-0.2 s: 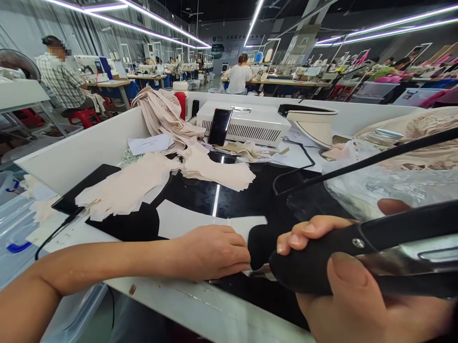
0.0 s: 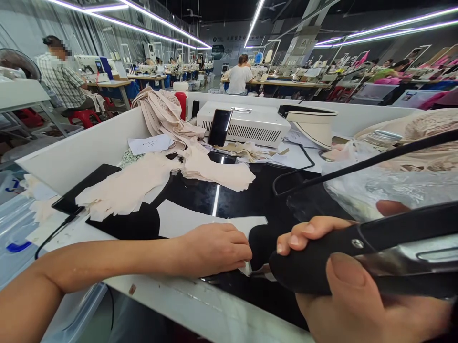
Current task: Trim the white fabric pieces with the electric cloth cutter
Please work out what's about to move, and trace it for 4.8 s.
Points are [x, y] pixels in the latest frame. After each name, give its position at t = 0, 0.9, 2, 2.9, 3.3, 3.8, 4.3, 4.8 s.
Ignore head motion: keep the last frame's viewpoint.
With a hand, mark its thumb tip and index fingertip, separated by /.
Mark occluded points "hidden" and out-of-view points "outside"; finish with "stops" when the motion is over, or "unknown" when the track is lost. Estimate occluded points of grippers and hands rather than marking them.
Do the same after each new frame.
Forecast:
black electric cloth cutter: [383, 255] [371, 254] [380, 247] [382, 247] [399, 249] outside outside outside
white fabric piece: [213, 233] [213, 233] [211, 234] [209, 233] [210, 232] [209, 244] [197, 240] [196, 241]
left hand: [247, 262]/[239, 263] [235, 261]/[244, 272] [232, 259]/[243, 270] [235, 262]/[245, 270] [227, 256]/[239, 267] [216, 276]/[233, 296] [254, 276]/[259, 262] [255, 275]/[254, 263]
right hand: [305, 232]/[356, 199] [315, 239]/[362, 202] [312, 224]/[375, 198] [313, 225]/[365, 201] [307, 232]/[360, 204] [372, 204]/[414, 224] [355, 207]/[389, 221] [354, 210]/[377, 220]

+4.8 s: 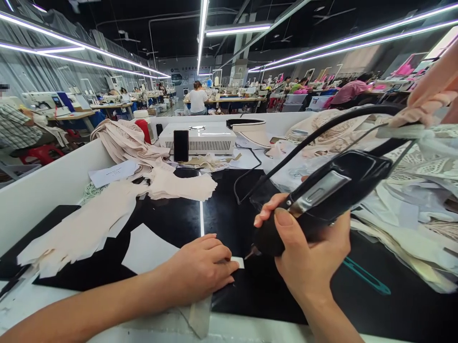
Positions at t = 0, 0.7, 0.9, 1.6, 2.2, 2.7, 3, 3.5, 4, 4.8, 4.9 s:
black electric cloth cutter: [321, 198] [318, 201] [318, 200] [329, 206] [322, 205] [328, 205] [327, 207] [324, 203] [308, 202] [312, 201] [322, 206]
white fabric piece: [175, 263] [176, 264] [176, 264] [176, 264] [177, 263] [180, 264] stops
left hand: [235, 280]/[232, 268] [232, 276]/[233, 270] [232, 275]/[232, 271] [231, 276]/[232, 270] [227, 278]/[230, 272] [220, 276]/[226, 279] [222, 276]/[226, 284] [218, 270]/[227, 279] [223, 274]/[230, 283] stops
right hand: [267, 199]/[288, 202] [263, 201]/[285, 205] [263, 200]/[286, 204] [269, 203]/[294, 206] [265, 203]/[293, 209] [265, 204]/[299, 205] [265, 203]/[301, 205] [268, 202]/[300, 204] [255, 203]/[288, 191] [260, 202]/[292, 197] [265, 203]/[301, 185]

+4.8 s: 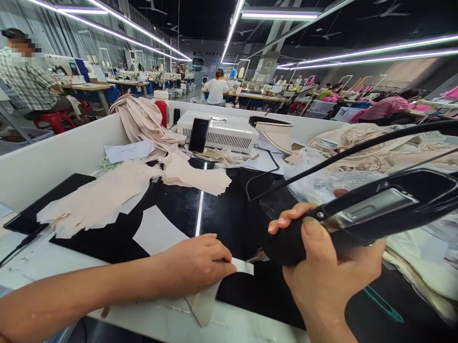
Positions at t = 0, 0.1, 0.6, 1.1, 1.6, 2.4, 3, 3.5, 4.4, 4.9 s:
black electric cloth cutter: [356, 217] [369, 225] [356, 227] [363, 228] [379, 251] [375, 264] [360, 258] [346, 228] [314, 221] [320, 223]
white fabric piece: [184, 251] [184, 251] [183, 251] [183, 250] [190, 248] stops
left hand: [223, 265]/[228, 272] [222, 268]/[228, 274] [223, 269]/[231, 273] [219, 266]/[229, 271] [188, 275]/[216, 271] [214, 271]/[209, 271] [232, 323]/[228, 268] [233, 329]/[230, 272] [218, 316]/[226, 271] [210, 319]/[222, 270]
right hand: [291, 207]/[327, 208] [298, 209]/[342, 198] [286, 215]/[329, 198] [293, 214]/[323, 216] [291, 226]/[348, 225] [285, 227]/[351, 254] [285, 226]/[341, 237] [279, 212]/[311, 222] [257, 207]/[284, 215] [261, 210]/[285, 220]

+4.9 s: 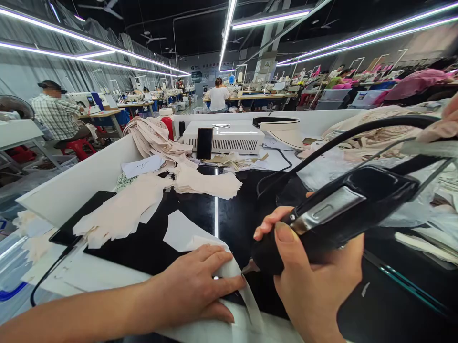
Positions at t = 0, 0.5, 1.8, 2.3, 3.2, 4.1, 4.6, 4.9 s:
black electric cloth cutter: [331, 217] [314, 200] [353, 208] [376, 229] [377, 243] [373, 231] [361, 212] [362, 218]
white fabric piece: [209, 255] [209, 253] [224, 248] [227, 253] [231, 258] [235, 263] [236, 262] [234, 267]
left hand: [238, 334]/[245, 279] [245, 338]/[246, 281] [221, 257]/[217, 255] [237, 277]/[240, 288] [259, 297]/[255, 286] [259, 309]/[265, 295] [260, 310]/[265, 293] [264, 327]/[266, 296]
right hand: [269, 209]/[297, 218] [264, 198]/[287, 208] [289, 201]/[318, 206] [307, 219]/[329, 215] [313, 228]/[352, 207] [305, 217]/[354, 202] [296, 205]/[341, 194] [294, 208]/[339, 199]

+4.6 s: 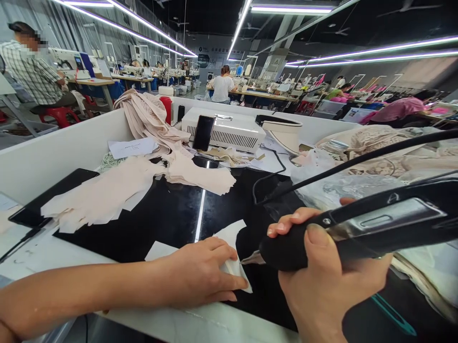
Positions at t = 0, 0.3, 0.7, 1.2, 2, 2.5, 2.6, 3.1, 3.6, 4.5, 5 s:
black electric cloth cutter: [361, 227] [362, 234] [364, 256] [362, 258] [353, 235] [364, 246] [363, 245] [364, 254] [366, 253] [364, 255] [364, 245]
white fabric piece: [218, 253] [215, 258] [216, 273] [217, 282] [220, 289] stops
left hand: [233, 298]/[240, 284] [235, 314]/[241, 287] [231, 307]/[225, 281] [227, 294]/[230, 279] [233, 302]/[231, 283] [219, 252]/[235, 261] [217, 245]/[232, 259] [212, 246]/[224, 258] [202, 247]/[222, 265] [206, 248]/[227, 270] [208, 251]/[228, 273]
right hand: [295, 211]/[341, 204] [293, 215]/[338, 210] [295, 229]/[341, 218] [299, 230]/[343, 219] [286, 217]/[337, 210] [289, 225]/[336, 217] [288, 224]/[337, 215] [297, 230]/[341, 219] [291, 228]/[342, 220] [295, 229]/[338, 219] [295, 219]/[346, 214]

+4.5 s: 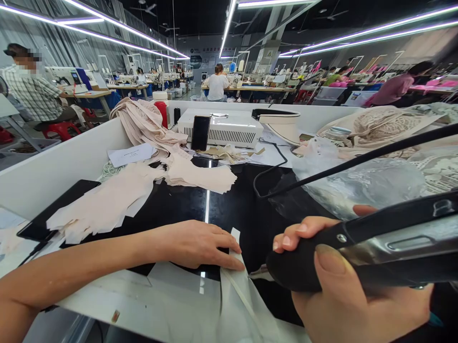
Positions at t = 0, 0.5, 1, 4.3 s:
black electric cloth cutter: [376, 248] [374, 237] [370, 226] [271, 198]
white fabric piece: [230, 291] [232, 290] [234, 294] [214, 299]
right hand: [299, 225]/[345, 211] [298, 214]/[353, 205] [295, 206]/[350, 198] [220, 287]/[207, 275]

